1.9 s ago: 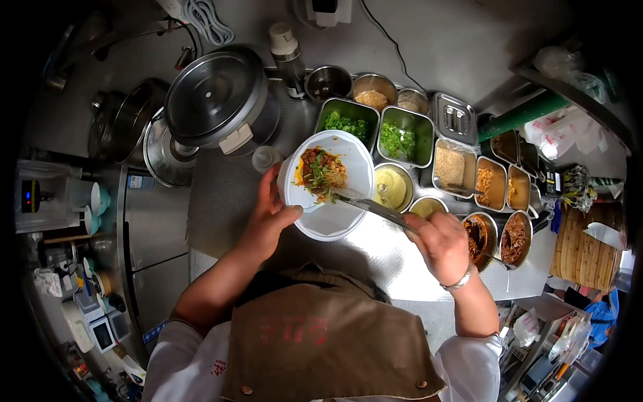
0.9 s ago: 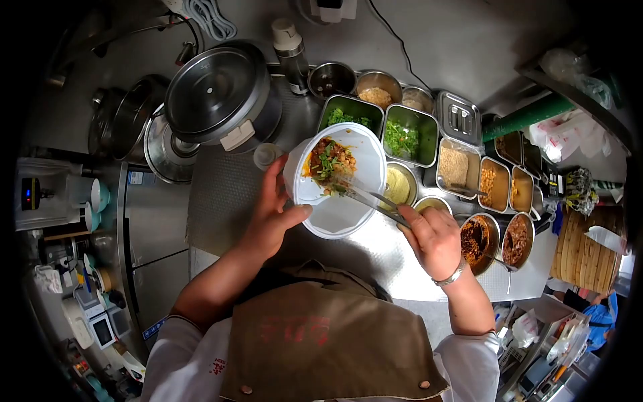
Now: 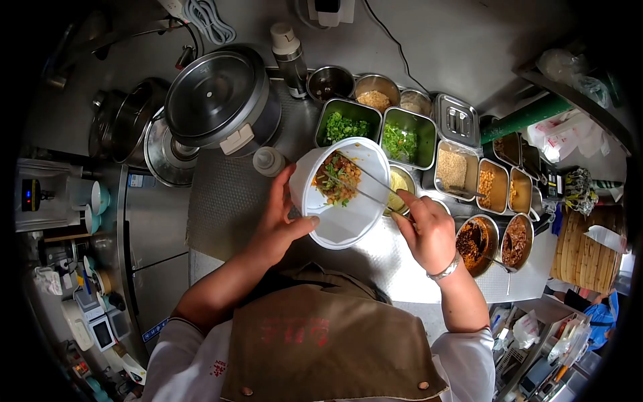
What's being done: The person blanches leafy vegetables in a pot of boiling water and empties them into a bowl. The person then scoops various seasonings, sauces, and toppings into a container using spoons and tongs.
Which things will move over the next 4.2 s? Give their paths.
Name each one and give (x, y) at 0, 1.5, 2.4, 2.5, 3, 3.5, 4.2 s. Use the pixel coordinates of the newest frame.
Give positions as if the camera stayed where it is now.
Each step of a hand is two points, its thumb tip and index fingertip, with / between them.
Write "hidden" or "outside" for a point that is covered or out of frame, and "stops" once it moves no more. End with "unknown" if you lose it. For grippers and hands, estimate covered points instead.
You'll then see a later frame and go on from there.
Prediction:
white plastic bowl: (342, 192) (330, 184) (338, 193) (338, 192) (324, 183) (322, 178) (327, 181)
metal tongs: (377, 187) (388, 189) (359, 205) (357, 204) (436, 218) (433, 222) (362, 200)
left hand: (313, 223)/(291, 167) (299, 215)/(279, 166) (312, 222)/(290, 168) (312, 222)/(290, 168) (294, 213)/(274, 166) (291, 207)/(270, 162) (296, 210)/(275, 165)
right hand: (398, 217)/(403, 194) (426, 217)/(430, 198) (394, 228)/(386, 210) (395, 226)/(385, 209) (442, 214)/(447, 198) (429, 218)/(434, 199) (396, 226)/(396, 212)

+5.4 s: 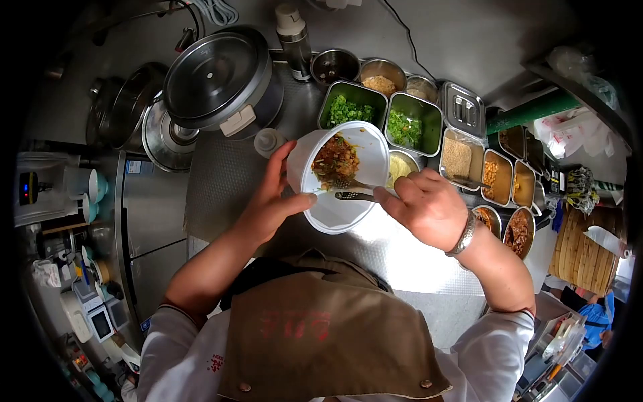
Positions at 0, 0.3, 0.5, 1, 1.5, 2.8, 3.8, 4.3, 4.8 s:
white plastic bowl: (340, 177) (343, 177) (344, 177) (339, 172) (326, 166) (343, 182) (346, 187) (333, 178) (332, 175)
metal tongs: (367, 193) (362, 193) (362, 193) (370, 194) (449, 141) (363, 198) (370, 190) (405, 176) (442, 155)
left hand: (311, 201)/(293, 145) (315, 200)/(296, 144) (315, 199)/(298, 145) (306, 195)/(289, 145) (289, 189)/(273, 145) (316, 209)/(295, 147) (319, 212)/(302, 149) (299, 201)/(282, 148) (296, 196)/(280, 150)
right hand: (400, 206)/(382, 191) (394, 208)/(379, 192) (393, 208)/(378, 193) (405, 208)/(395, 195) (469, 167)/(473, 153) (393, 213)/(389, 195) (398, 196)/(392, 184) (441, 188)/(436, 177) (466, 179)/(470, 163)

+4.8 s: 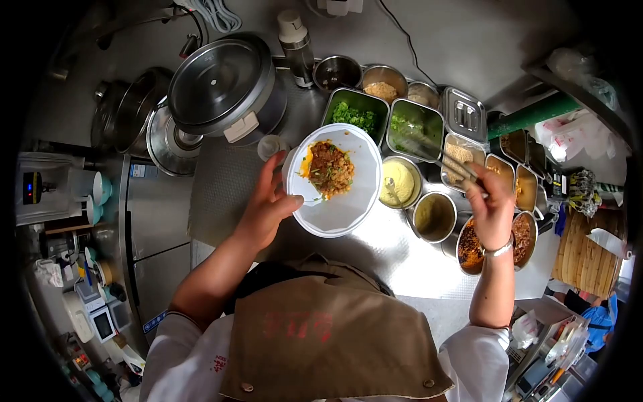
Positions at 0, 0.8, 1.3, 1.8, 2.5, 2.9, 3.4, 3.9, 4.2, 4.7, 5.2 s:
white plastic bowl: (334, 181) (343, 190) (345, 190) (345, 190) (340, 183) (340, 184) (334, 186) (317, 184) (323, 182) stops
metal tongs: (442, 161) (360, 195) (362, 194) (362, 193) (381, 181) (382, 180) (401, 177) (442, 159) (446, 158) (444, 164) (450, 157)
left hand: (298, 202)/(282, 156) (317, 216)/(300, 157) (319, 214)/(301, 157) (317, 215)/(299, 157) (308, 205)/(291, 157) (307, 205)/(291, 157) (299, 208)/(283, 161) (280, 209)/(264, 164) (284, 205)/(270, 159) stops
right hand: (466, 185)/(470, 168) (397, 215)/(383, 195) (398, 215)/(386, 195) (398, 216)/(386, 197) (411, 199)/(408, 185) (407, 197)/(405, 185) (432, 202)/(430, 191) (458, 176)/(464, 161) (461, 184)/(467, 168) (462, 183)/(468, 170) (465, 183)/(472, 169)

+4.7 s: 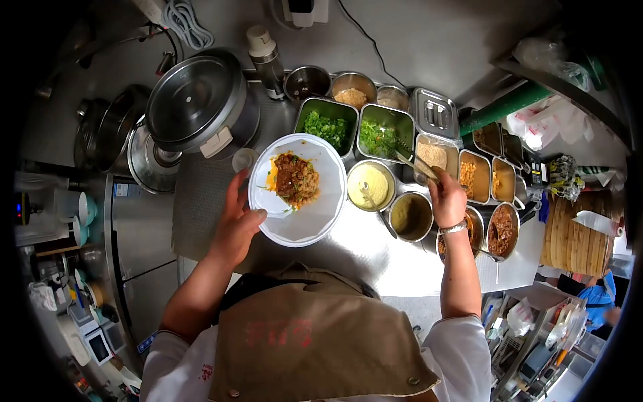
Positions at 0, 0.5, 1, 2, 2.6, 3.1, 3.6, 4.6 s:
white plastic bowl: (297, 190) (297, 188) (305, 188) (306, 188) (304, 187) (290, 177) (294, 180) (310, 201)
metal tongs: (415, 164) (419, 156) (344, 222) (324, 215) (322, 209) (399, 185) (408, 177) (315, 211)
left hand: (260, 216)/(245, 172) (261, 213)/(244, 170) (269, 224)/(247, 169) (283, 227)/(253, 169) (277, 227)/(249, 169) (264, 215)/(236, 166) (265, 218)/(236, 166) (273, 237)/(249, 174)
right hand: (434, 181)/(439, 168) (436, 181)/(442, 166) (379, 244)/(380, 228) (345, 237)/(347, 219) (348, 230)/(348, 214) (422, 216)/(427, 200) (429, 209)/(435, 192) (351, 234)/(345, 215)

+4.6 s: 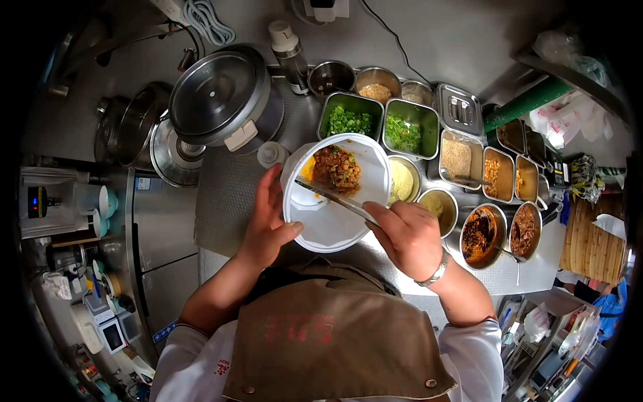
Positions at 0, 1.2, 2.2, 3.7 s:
white plastic bowl: (337, 193) (329, 182) (327, 187) (291, 206)
metal tongs: (342, 202) (352, 210) (348, 209) (372, 222)
left hand: (299, 227)/(275, 165) (297, 218)/(273, 159) (304, 220)/(277, 163) (253, 244)/(241, 199)
right hand: (377, 226)/(372, 206) (392, 229)/(380, 213) (365, 226)/(375, 217) (402, 259)/(411, 239)

